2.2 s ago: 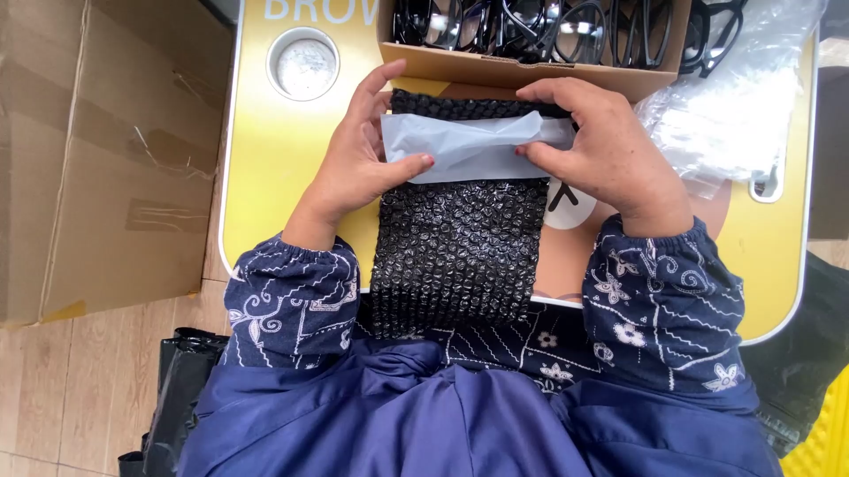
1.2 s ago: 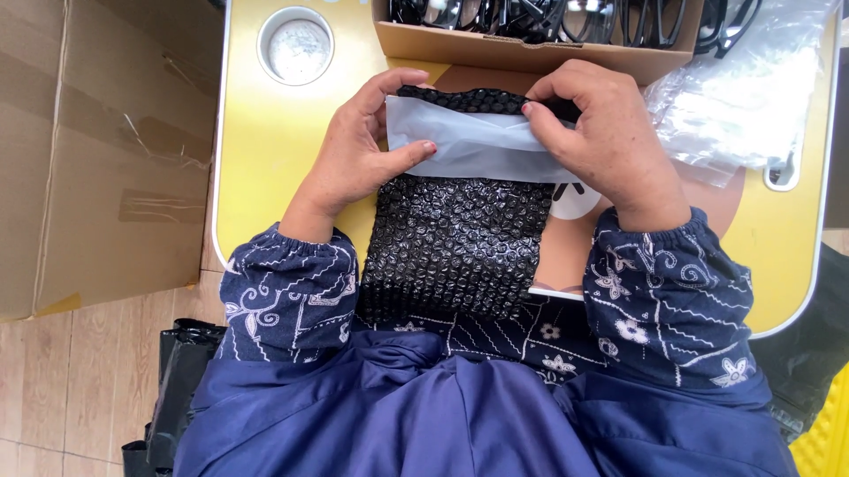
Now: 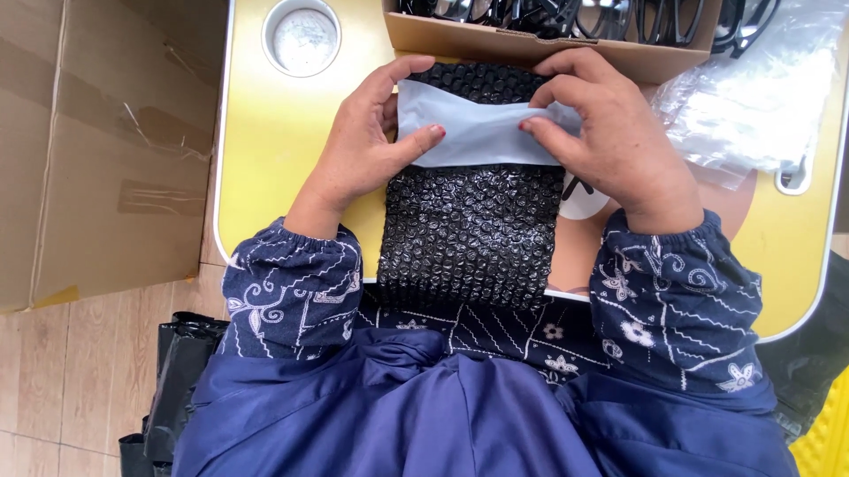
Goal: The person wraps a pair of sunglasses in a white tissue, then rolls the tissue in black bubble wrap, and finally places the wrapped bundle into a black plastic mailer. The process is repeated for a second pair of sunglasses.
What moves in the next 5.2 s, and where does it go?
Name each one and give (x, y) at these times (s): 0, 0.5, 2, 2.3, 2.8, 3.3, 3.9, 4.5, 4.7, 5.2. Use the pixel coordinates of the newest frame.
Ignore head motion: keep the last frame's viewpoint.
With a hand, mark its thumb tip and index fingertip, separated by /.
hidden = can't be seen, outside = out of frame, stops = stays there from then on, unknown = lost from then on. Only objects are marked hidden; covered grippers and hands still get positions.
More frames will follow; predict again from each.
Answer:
white tissue sleeve: (483, 133) (479, 135) (482, 138) (483, 141) (484, 144) (483, 152) hidden hidden hidden hidden
left hand: (443, 131)/(433, 66) (438, 132)/(430, 66) (430, 120)/(416, 127) (432, 126)/(421, 99) (439, 134)/(429, 100) (433, 133)/(430, 98) (419, 139)/(430, 94) (512, 269)/(518, 199) (509, 275)/(521, 203) (511, 263)/(509, 208)
right hand: (528, 120)/(533, 115) (518, 133)/(525, 120) (550, 135)/(548, 118) (555, 136)/(552, 125) (534, 153)/(544, 128) (530, 138)/(520, 103) (527, 152)/(532, 123) (505, 151)/(503, 106) (509, 141)/(505, 108) (499, 152)/(494, 111)

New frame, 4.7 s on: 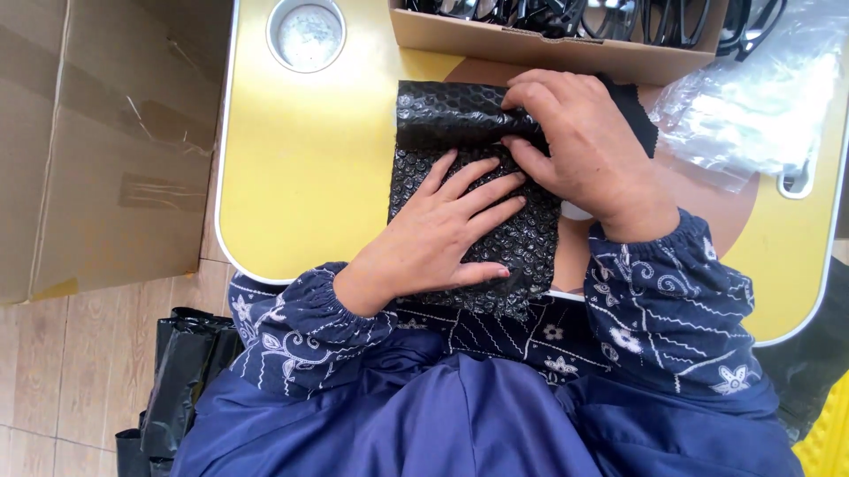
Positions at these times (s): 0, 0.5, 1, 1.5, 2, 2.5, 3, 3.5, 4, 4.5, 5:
black bubble wrap sheet: (478, 188) (476, 186) (477, 193) (493, 197) (498, 196) (475, 191) (469, 185) (470, 181) (467, 187) (465, 184) (458, 171)
left hand: (510, 272)/(523, 199) (512, 259)/(511, 205) (444, 129)/(454, 124) (487, 194)/(488, 171) (479, 225)/(488, 204) (444, 129)/(437, 69) (444, 134)/(444, 73) (435, 132)/(437, 102) (434, 155)/(433, 129) (445, 160)/(437, 111) (494, 294)/(491, 224)
right hand: (512, 137)/(509, 104) (502, 148)/(497, 107) (515, 140)/(510, 101) (500, 146)/(494, 112) (498, 136)/(493, 107) (496, 140)/(491, 113) (521, 146)/(519, 87) (519, 142)/(528, 112) (512, 154)/(512, 143) (505, 174)/(509, 120) (488, 151)/(514, 139)

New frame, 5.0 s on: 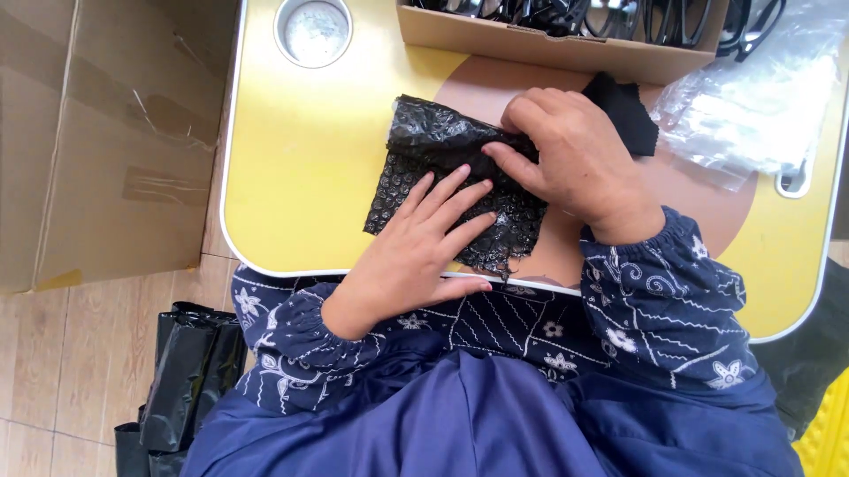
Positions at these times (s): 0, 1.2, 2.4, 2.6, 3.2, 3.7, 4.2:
black bubble wrap sheet: (460, 166) (458, 179) (475, 170) (483, 166) (476, 165) (476, 161) (475, 173)
left hand: (494, 288)/(493, 219) (492, 305)/(485, 228) (464, 260)/(467, 212) (451, 185)/(431, 115) (444, 169)/(446, 82) (437, 160)/(443, 96) (418, 175)/(437, 143)
right hand: (490, 147)/(517, 135) (463, 189)/(481, 111) (509, 179)/(504, 119) (511, 178)/(507, 126) (513, 164)/(508, 118) (509, 167)/(508, 110) (511, 179)/(512, 143)

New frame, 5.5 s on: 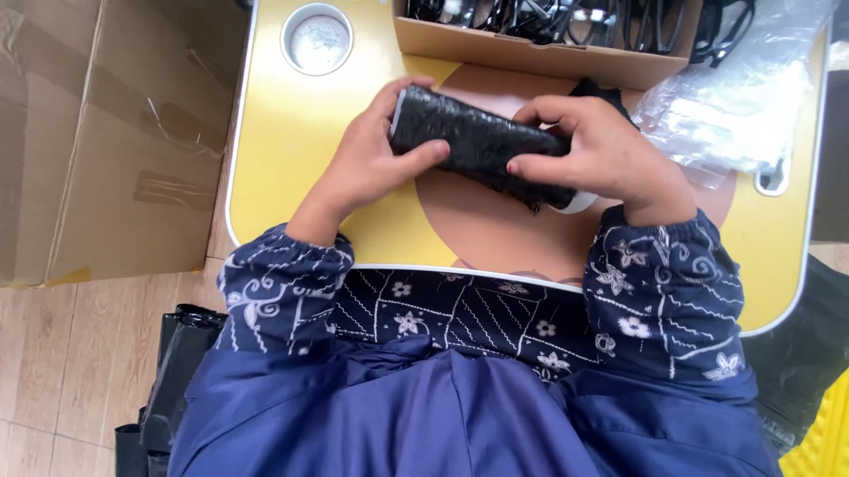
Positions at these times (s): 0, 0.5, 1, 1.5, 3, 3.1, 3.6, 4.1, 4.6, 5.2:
black bubble wrap sheet: (483, 146) (499, 133) (494, 156) (490, 158) (511, 159) (506, 157) (504, 158) (507, 154) (501, 151) (497, 158)
left hand: (442, 147)/(431, 85) (443, 135)/(417, 60) (445, 127)/(437, 84) (453, 121)/(445, 84) (442, 111)/(416, 47) (441, 111)/(420, 51) (442, 112)/(431, 62) (442, 113)/(431, 62) (428, 113)/(421, 65) (408, 106)/(418, 91)
right hand: (513, 165)/(511, 139) (527, 155)/(527, 116) (533, 124)/(539, 89) (543, 91)/(560, 83) (567, 95)/(551, 78) (567, 91)/(548, 80) (580, 81)/(567, 81) (529, 117)/(546, 89) (515, 135)/(531, 82) (580, 93)/(567, 56)

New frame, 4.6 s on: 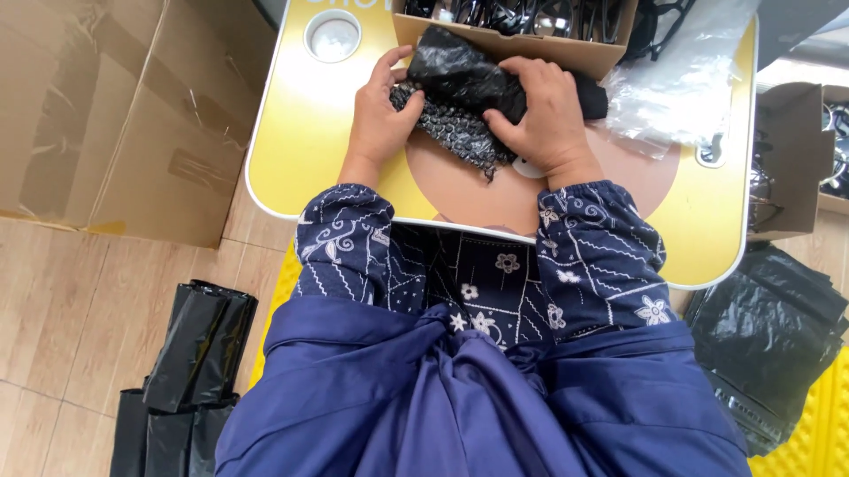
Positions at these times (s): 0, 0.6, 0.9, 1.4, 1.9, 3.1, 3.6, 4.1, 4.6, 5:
black bubble wrap sheet: (463, 95) (466, 94) (458, 107) (441, 143) (420, 146) (458, 133) stops
white tissue sleeve: hidden hidden hidden (425, 93) (409, 85) (452, 69) (416, 58) (390, 29) (391, 26) (343, 17)
left hand: (418, 93)/(412, 51) (401, 87)/(410, 74) (406, 91)/(406, 80) (404, 151)/(403, 134) (424, 178)/(418, 137) (448, 130)/(446, 69) (423, 74)/(419, 55) (372, 25)/(380, 25) (364, 24)/(380, 15) (311, 4)/outside
right hand: (491, 113)/(502, 68) (537, 68)/(526, 40) (505, 114)/(502, 78) (463, 141)/(481, 76) (466, 120)/(459, 79) (484, 104)/(479, 100) (483, 86)/(475, 87) (481, 89)/(488, 76) (499, 83)/(498, 76) (557, 47)/(561, 40)

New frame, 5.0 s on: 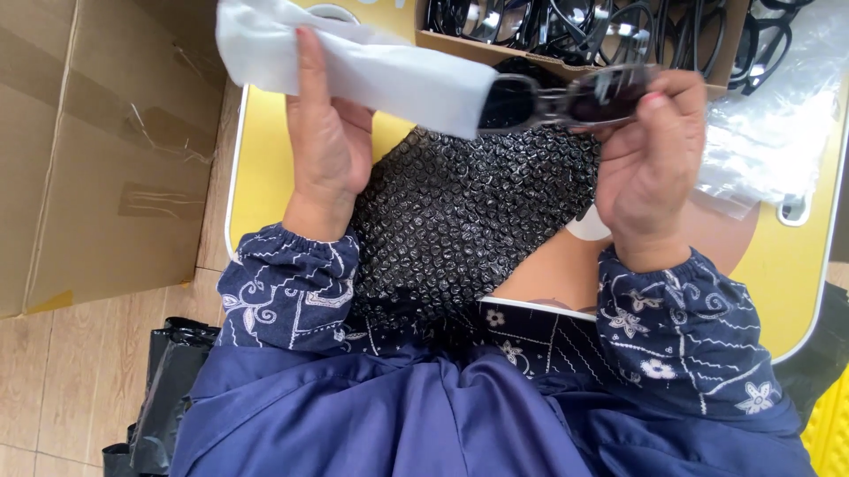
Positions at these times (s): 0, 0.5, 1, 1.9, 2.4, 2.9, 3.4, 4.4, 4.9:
white tissue sleeve: (358, 69) (460, 214) (460, 235) stops
clear-framed sunglasses: (554, 102) (589, 143) (524, 136) (509, 167) (506, 156) (501, 166) (511, 158) (528, 151) (523, 154)
black cleaning cloth: (658, 141) (658, 141) (658, 141) (621, 113) (527, 125) (516, 127) (564, 97) (584, 126) (571, 123)
left hand: (306, 41)/(319, 15) (498, 203)/(505, 131) (438, 125)/(477, 99) (475, 189)/(483, 170) (481, 187)/(508, 131) (483, 190)/(510, 145) (486, 195)/(510, 136) (495, 197)/(515, 141) (493, 196)/(511, 144)
right hand: (644, 102)/(650, 92) (663, 88)/(661, 87) (607, 101)/(604, 102) (641, 110)/(642, 110) (523, 153)/(526, 139) (534, 147)/(514, 136) (558, 131)/(601, 102) (577, 103)/(566, 109) (539, 131)/(551, 111)

